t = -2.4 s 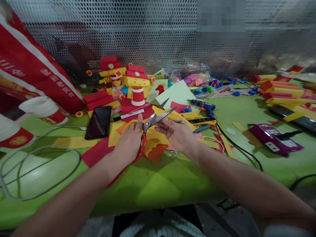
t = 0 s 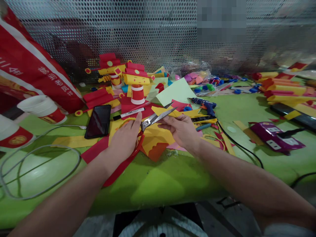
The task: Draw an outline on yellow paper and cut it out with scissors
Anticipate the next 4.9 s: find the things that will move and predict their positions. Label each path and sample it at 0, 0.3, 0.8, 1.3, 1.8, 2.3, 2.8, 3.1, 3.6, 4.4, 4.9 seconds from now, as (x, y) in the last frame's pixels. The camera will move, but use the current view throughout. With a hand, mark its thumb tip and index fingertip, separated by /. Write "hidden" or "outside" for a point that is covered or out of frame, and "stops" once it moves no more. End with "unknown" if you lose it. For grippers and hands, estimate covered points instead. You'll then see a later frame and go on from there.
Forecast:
small yellow paper piece: (165, 113) (165, 113) (163, 115) (163, 116) (163, 116) (163, 117) (163, 117) (163, 117) (162, 119) stops
right hand: (164, 117)/(163, 117) (166, 115)/(164, 116) (162, 118)/(161, 120) (162, 119)/(160, 119) (163, 120)/(162, 120) (164, 120)/(163, 120) (165, 121)/(164, 122) (165, 119)/(163, 120) (163, 122)/(161, 124) (162, 122)/(160, 125) (163, 122)/(163, 125)

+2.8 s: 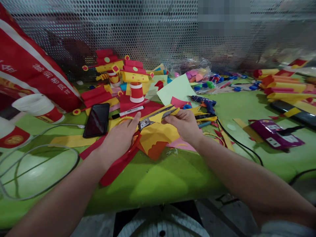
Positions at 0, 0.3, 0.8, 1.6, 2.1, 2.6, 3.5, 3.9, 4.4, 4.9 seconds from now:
right hand: (164, 119)/(163, 120) (164, 117)/(162, 118) (162, 120)/(160, 122) (161, 121)/(159, 123) (162, 120)/(162, 123) (164, 121)/(163, 125) (163, 117)/(164, 125) stops

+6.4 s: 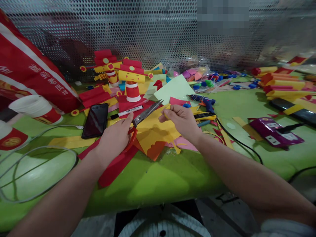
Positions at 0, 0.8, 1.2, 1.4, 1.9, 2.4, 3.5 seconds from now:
scissors with red and yellow handles: (136, 121) (143, 125) (144, 125) (144, 125) (144, 125) (134, 123) hidden
small yellow paper piece: (166, 110) (166, 112) (166, 114) (166, 114) (166, 113) (167, 107) (153, 118)
left hand: (124, 131)/(132, 116) (131, 134)/(139, 116) (132, 135)/(141, 116) (132, 134)/(141, 116) (131, 135)/(141, 117) (126, 132)/(129, 118) (149, 117)/(146, 121)
right hand: (163, 111)/(164, 118) (159, 119)/(157, 126) (157, 122)/(154, 128) (157, 122)/(154, 128) (158, 122)/(155, 128) (164, 108)/(161, 108) (161, 111)/(157, 111)

